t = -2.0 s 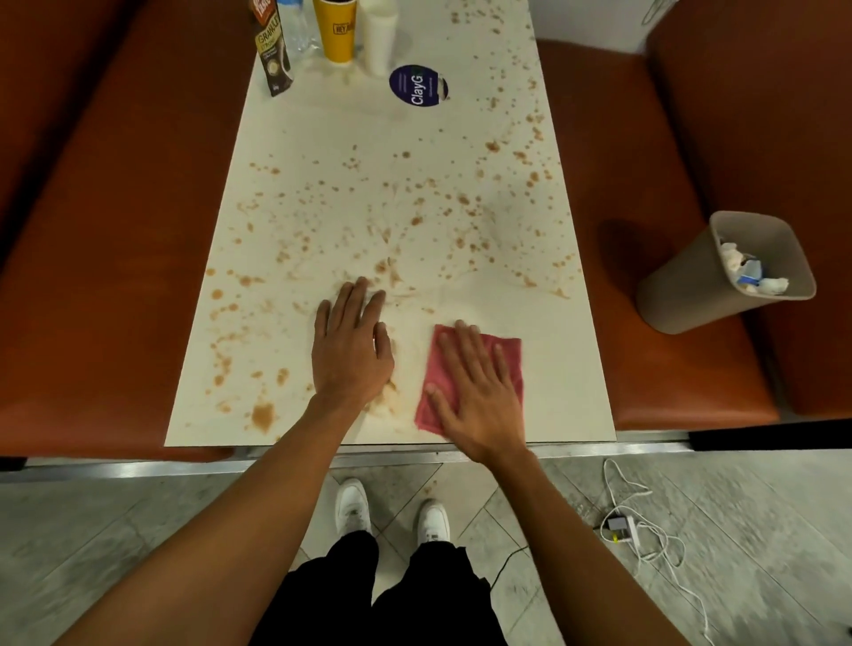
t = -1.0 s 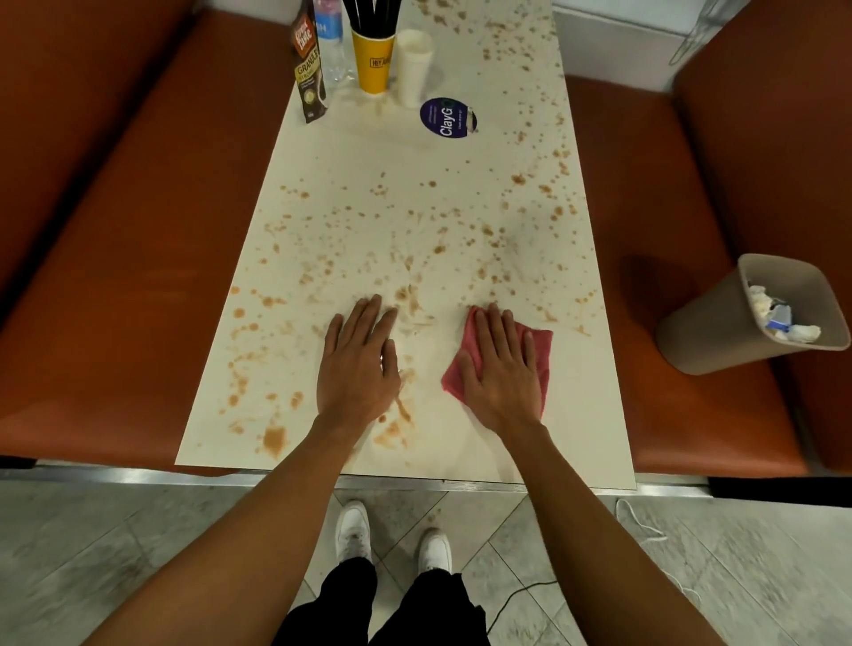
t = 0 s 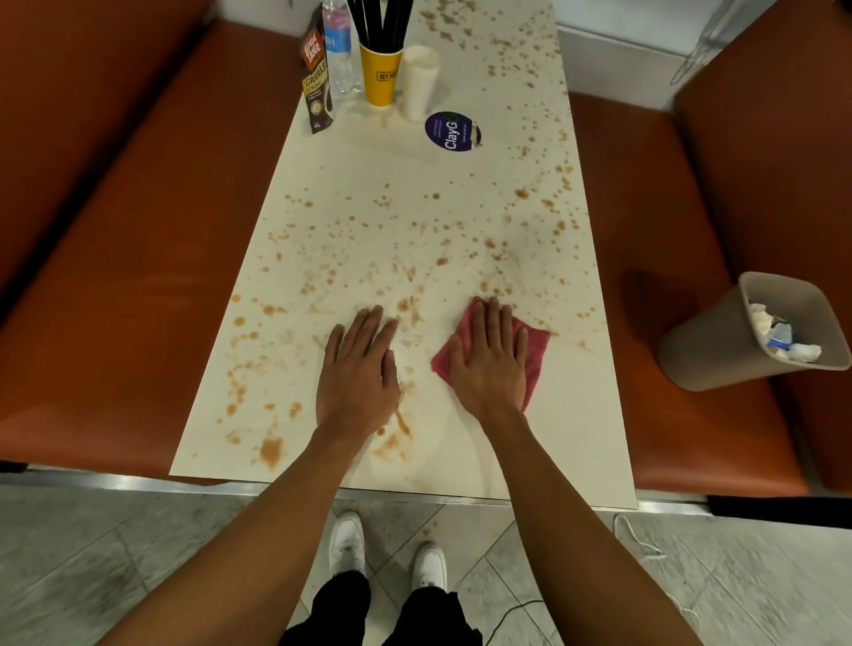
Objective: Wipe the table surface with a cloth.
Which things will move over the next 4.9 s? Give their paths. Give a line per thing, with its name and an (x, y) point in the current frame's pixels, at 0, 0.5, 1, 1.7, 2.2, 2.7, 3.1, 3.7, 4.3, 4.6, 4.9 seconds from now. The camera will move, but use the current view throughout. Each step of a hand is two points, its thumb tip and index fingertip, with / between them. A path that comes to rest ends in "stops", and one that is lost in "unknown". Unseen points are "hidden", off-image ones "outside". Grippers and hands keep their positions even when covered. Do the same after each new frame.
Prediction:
pink cleaning cloth: (491, 357) (474, 351) (453, 361) (475, 354) (459, 338) (442, 338) (451, 337) (438, 372) (440, 369) (436, 359) (444, 339)
left hand: (385, 351)/(388, 319) (383, 352)/(385, 320) (377, 353)/(380, 321) (368, 352)/(368, 318) (363, 351)/(362, 320) (360, 350)/(361, 319) stops
right hand: (459, 337)/(485, 305) (442, 339)/(461, 301) (420, 357)/(430, 311) (442, 337)/(463, 301) (428, 322)/(447, 287) (407, 327)/(421, 289) (418, 323)/(435, 286) (403, 375)/(403, 329) (404, 369)/(408, 322) (401, 357)/(409, 312) (411, 333)/(424, 292)

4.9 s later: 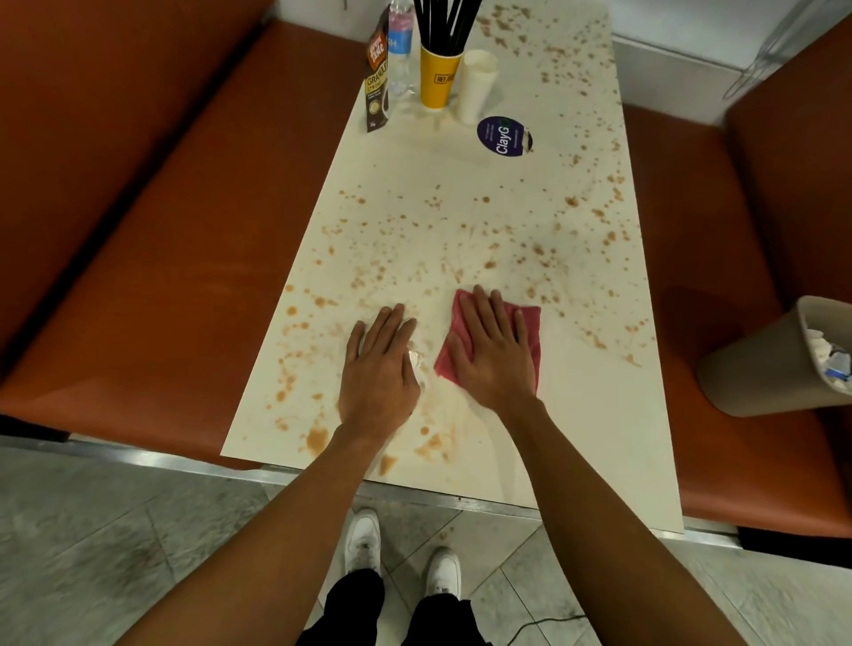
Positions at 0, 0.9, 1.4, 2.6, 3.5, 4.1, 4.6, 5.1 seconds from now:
pink cleaning cloth: (490, 344) (503, 404) (503, 393) (497, 434) (488, 395) (462, 369) (456, 373) (476, 363)
left hand: (403, 352)/(406, 318) (402, 351)/(406, 319) (397, 360)/(399, 328) (386, 368)/(394, 337) (372, 343)/(372, 305) (370, 343)/(363, 303) stops
right hand: (457, 335)/(472, 295) (461, 390)/(486, 345) (462, 380)/(492, 338) (451, 433)/(462, 380) (460, 372)/(487, 334) (425, 355)/(439, 314) (417, 370)/(417, 326) (441, 354)/(447, 313)

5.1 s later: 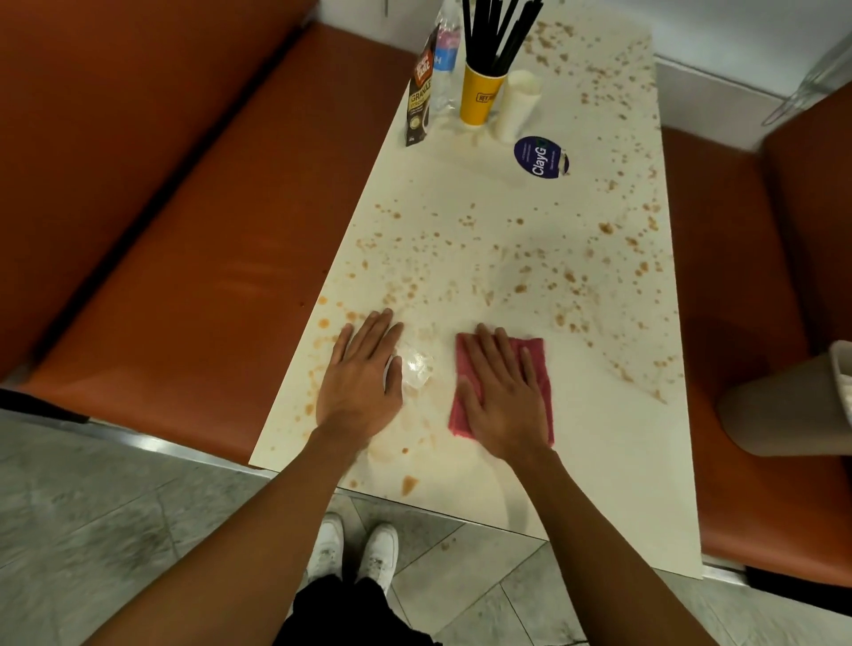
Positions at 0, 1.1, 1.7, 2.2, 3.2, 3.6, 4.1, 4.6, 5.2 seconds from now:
pink cleaning cloth: (502, 389) (468, 346) (482, 390) (499, 390) (462, 411) (458, 417) (437, 448) (453, 457) (454, 417)
left hand: (396, 357)/(395, 321) (389, 353)/(389, 321) (384, 354)/(387, 320) (380, 362)/(384, 327) (375, 368)/(380, 335) (372, 371)/(378, 338) (355, 367)/(362, 338) (345, 365)/(349, 332) (344, 366)/(348, 333)
right hand: (467, 377)/(476, 335) (434, 329)/(453, 292) (446, 387)/(445, 344) (466, 374)/(474, 334) (421, 395)/(437, 350) (418, 397)/(438, 354) (393, 441)/(405, 389) (408, 451)/(419, 398) (422, 391)/(447, 354)

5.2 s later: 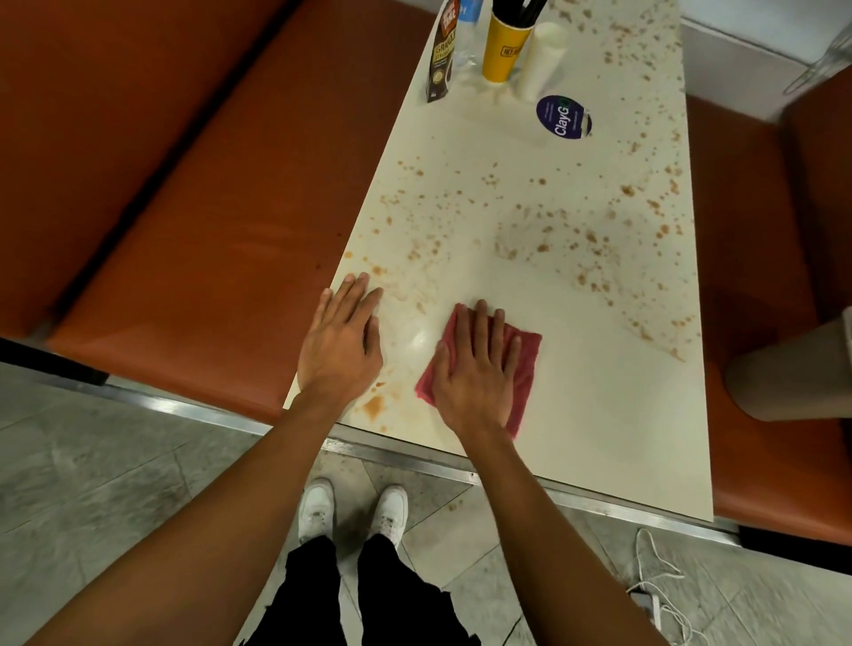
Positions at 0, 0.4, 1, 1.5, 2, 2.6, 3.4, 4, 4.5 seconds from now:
pink cleaning cloth: (479, 369) (483, 369) (454, 338) (462, 326) (480, 317) (466, 286) (474, 298) (442, 325) (444, 360)
left hand: (374, 317)/(376, 286) (373, 317)/(375, 285) (377, 297)/(380, 263) (378, 297)/(381, 262) (380, 297)/(383, 262) (377, 293)/(382, 263) (373, 294)/(379, 262) (369, 299)/(377, 267) (364, 306)/(373, 274)
right hand: (449, 343)/(473, 308) (454, 344)/(477, 310) (422, 318)/(442, 281) (427, 315)/(440, 275) (446, 303)/(459, 265) (435, 261)/(460, 233) (446, 272)/(470, 244) (406, 309)/(424, 269) (404, 353)/(416, 307)

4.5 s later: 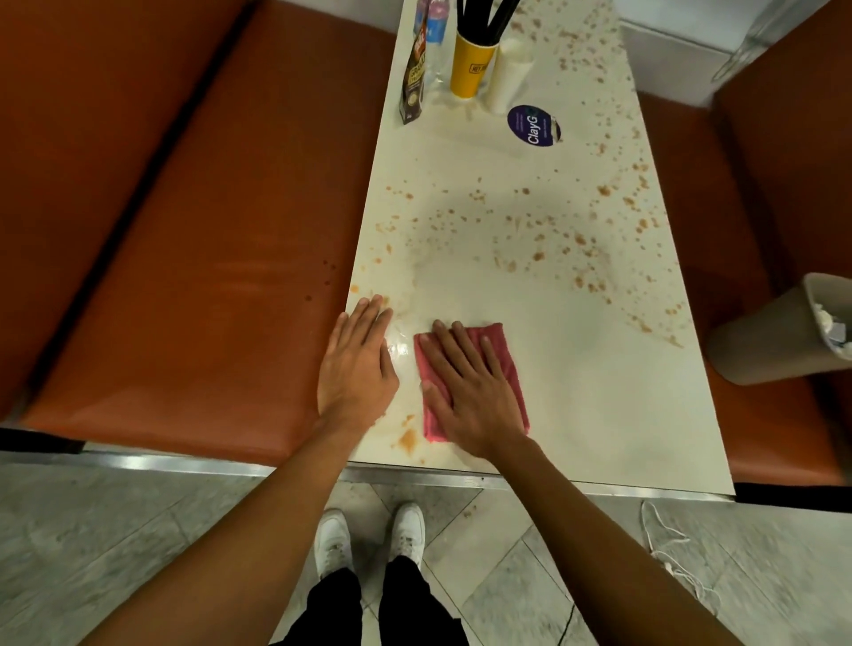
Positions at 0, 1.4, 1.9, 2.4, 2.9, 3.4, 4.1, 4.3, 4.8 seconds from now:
pink cleaning cloth: (470, 382) (495, 388) (468, 391) (445, 419) (459, 441) (475, 438) (464, 437) (473, 430) (503, 408)
left hand: (382, 340)/(385, 305) (380, 345)/(383, 312) (377, 347)/(381, 314) (376, 347)/(380, 316) (375, 347)/(380, 315) (374, 348)/(381, 316) (372, 349)/(381, 317) stops
right hand: (429, 381)/(434, 333) (461, 370)/(479, 330) (428, 371)/(452, 332) (403, 408)/(415, 359) (421, 438)/(424, 388) (442, 432)/(450, 384) (427, 417)/(452, 375) (440, 420)/(456, 375) (470, 384)/(493, 348)

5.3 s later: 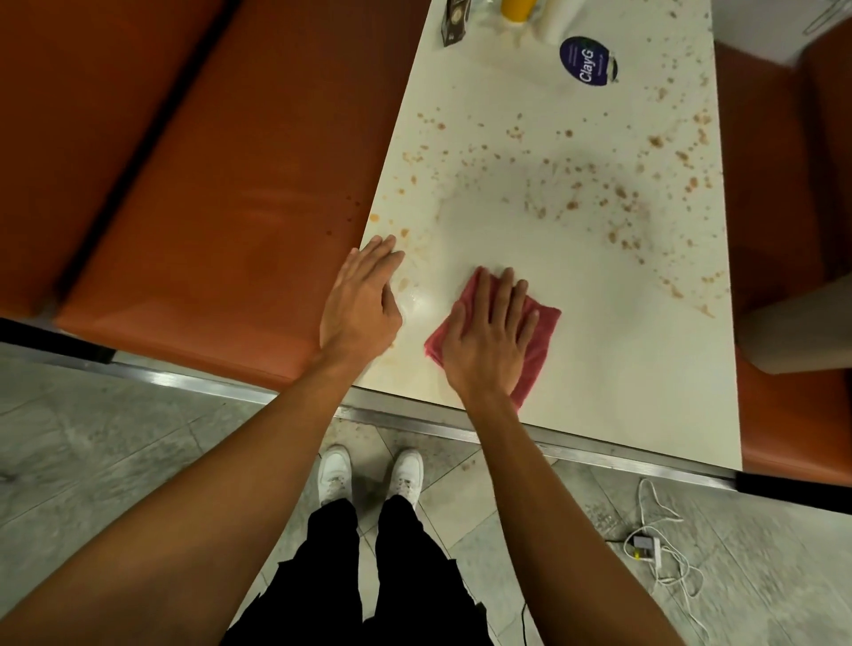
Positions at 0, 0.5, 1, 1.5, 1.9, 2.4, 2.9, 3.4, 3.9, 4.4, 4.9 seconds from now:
pink cleaning cloth: (493, 338) (515, 358) (475, 317) (464, 312) (461, 287) (468, 297) (478, 307) (492, 284) (481, 260) (452, 308) (456, 308)
left hand: (384, 283)/(396, 249) (381, 285)/(396, 249) (391, 281)/(395, 248) (387, 276)/(386, 240) (384, 276)/(383, 240) (382, 277)/(381, 241) (380, 276)/(381, 241) (377, 276)/(380, 241) (377, 278)/(379, 242) (371, 279)/(392, 245) (493, 294)/(485, 259)
right hand: (468, 305)/(499, 276) (486, 326)/(518, 294) (437, 298)/(454, 256) (425, 309)/(426, 262) (419, 281)/(423, 235) (426, 300)/(422, 253) (436, 307)/(434, 261) (457, 268)/(467, 228) (450, 235)/(471, 200) (466, 286)/(473, 251) (562, 282)/(572, 255)

